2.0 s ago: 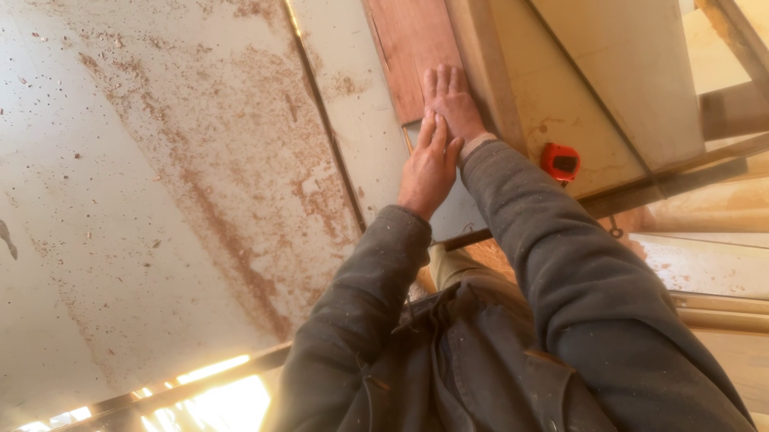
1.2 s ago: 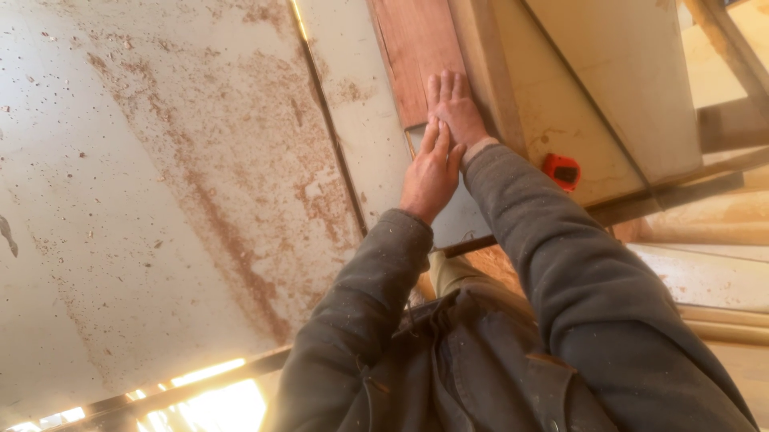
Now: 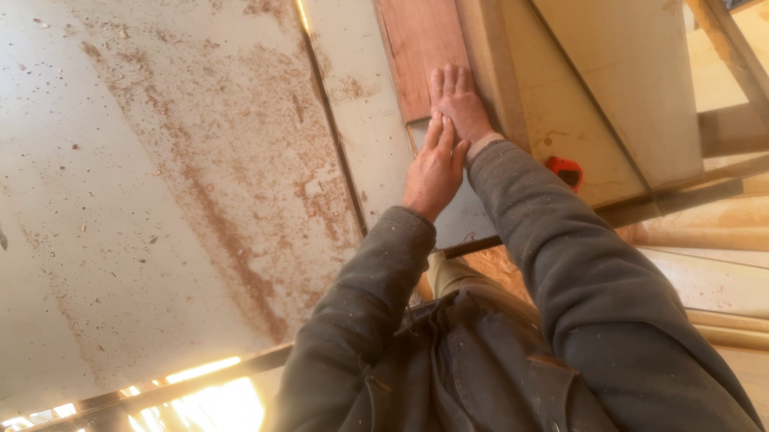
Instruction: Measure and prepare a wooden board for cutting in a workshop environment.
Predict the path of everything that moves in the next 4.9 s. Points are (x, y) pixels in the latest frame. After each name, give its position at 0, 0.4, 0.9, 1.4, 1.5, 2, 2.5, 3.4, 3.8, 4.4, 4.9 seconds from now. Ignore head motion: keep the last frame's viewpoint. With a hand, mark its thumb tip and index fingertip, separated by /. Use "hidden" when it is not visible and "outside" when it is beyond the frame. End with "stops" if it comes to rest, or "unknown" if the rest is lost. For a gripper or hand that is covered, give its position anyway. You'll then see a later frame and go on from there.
long reddish wooden board: (421, 46) (422, 45) (421, 43) (423, 45) (422, 46) (422, 39) (422, 37) (414, 34) (411, 28) (413, 20) (409, 2)
left hand: (463, 143)/(445, 117) (465, 138)/(445, 113) (464, 138)/(445, 113) (464, 133)/(443, 109) (463, 133)/(442, 108) (463, 133)/(446, 108) (460, 131)/(453, 106) (465, 143)/(457, 116) (469, 198)/(453, 169) (451, 210)/(432, 183) (445, 211)/(425, 184)
right hand: (442, 101)/(439, 67) (443, 99)/(440, 66) (444, 98)/(440, 63) (442, 96)/(440, 62) (442, 95)/(440, 61) (444, 91)/(439, 59) (445, 84)/(440, 49) (444, 56)/(432, 17) (444, 49)/(432, 14) (450, 54)/(432, 12) (452, 38)/outside

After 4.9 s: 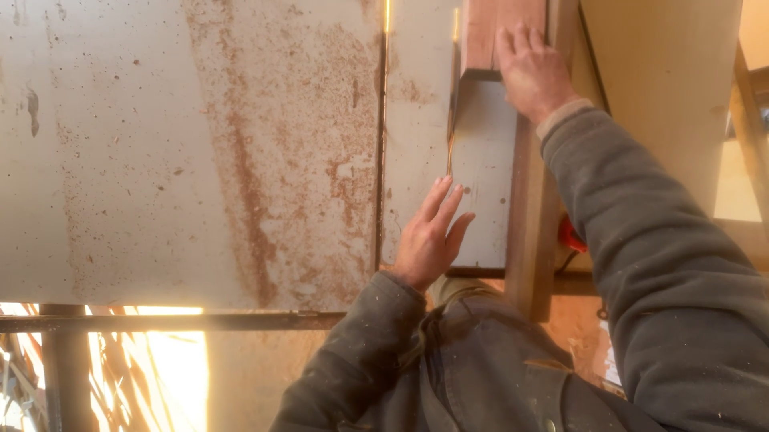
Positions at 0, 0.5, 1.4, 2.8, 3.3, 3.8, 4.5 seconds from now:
long reddish wooden board: (490, 24) outside (512, 50) (498, 344) outside (485, 420) outside
left hand: (469, 217)/(459, 187) (442, 211)/(428, 182) (455, 184)/(502, 172) outside unknown
right hand: (517, 69)/(507, 27) (524, 39)/outside (528, 242)/(547, 198) outside outside outside (506, 348)/(490, 356)

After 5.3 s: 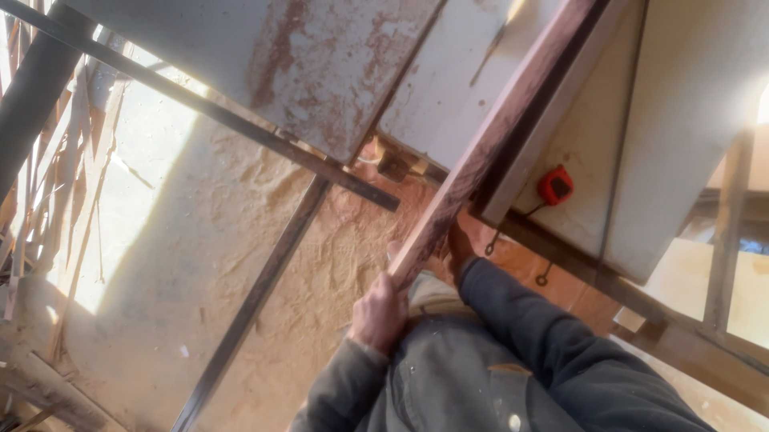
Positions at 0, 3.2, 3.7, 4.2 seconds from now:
long reddish wooden board: (483, 154) outside outside outside
left hand: (402, 292)/(391, 285) outside outside outside

